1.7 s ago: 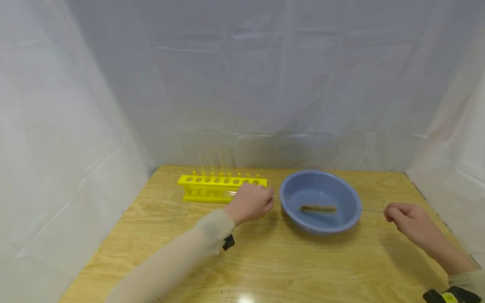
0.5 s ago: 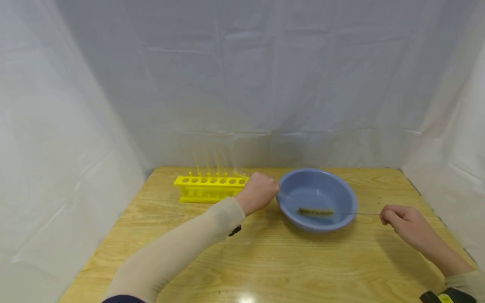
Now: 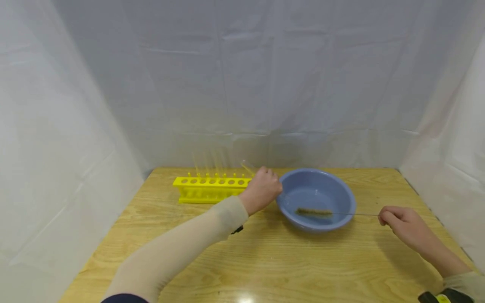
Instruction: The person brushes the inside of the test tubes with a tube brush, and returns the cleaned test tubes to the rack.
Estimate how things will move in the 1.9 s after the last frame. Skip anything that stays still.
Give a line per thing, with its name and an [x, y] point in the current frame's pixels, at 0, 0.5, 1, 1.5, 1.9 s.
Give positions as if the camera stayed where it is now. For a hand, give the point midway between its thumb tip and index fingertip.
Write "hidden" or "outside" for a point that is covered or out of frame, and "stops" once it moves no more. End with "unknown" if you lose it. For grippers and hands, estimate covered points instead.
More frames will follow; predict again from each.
clear glass test tube: [266, 183] [270, 180] [269, 181] [266, 181] [255, 178]

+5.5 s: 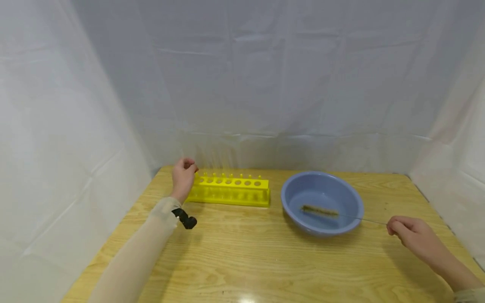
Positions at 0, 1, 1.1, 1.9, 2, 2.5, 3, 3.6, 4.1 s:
clear glass test tube: [203, 164] [203, 164] [203, 164] [203, 164] [203, 164] [203, 164] [202, 163] [196, 151] [206, 158]
left hand: [191, 163] [186, 162] [185, 161] [197, 163] [199, 163] [206, 164] [204, 161] [195, 149] [205, 153]

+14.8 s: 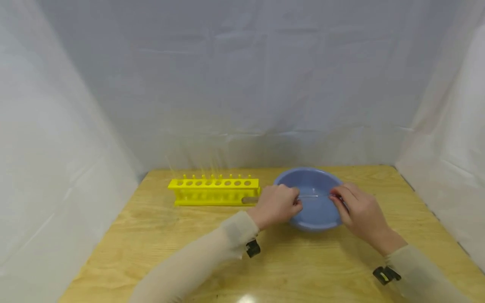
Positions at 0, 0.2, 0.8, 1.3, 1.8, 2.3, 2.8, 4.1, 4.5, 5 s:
left hand: [287, 201] [288, 201] [287, 201] [290, 203] [290, 205] [292, 207] stops
right hand: [321, 194] [323, 194] [320, 202] [322, 202] [323, 201] [326, 200] [325, 204] [321, 201] [324, 206] [326, 212]

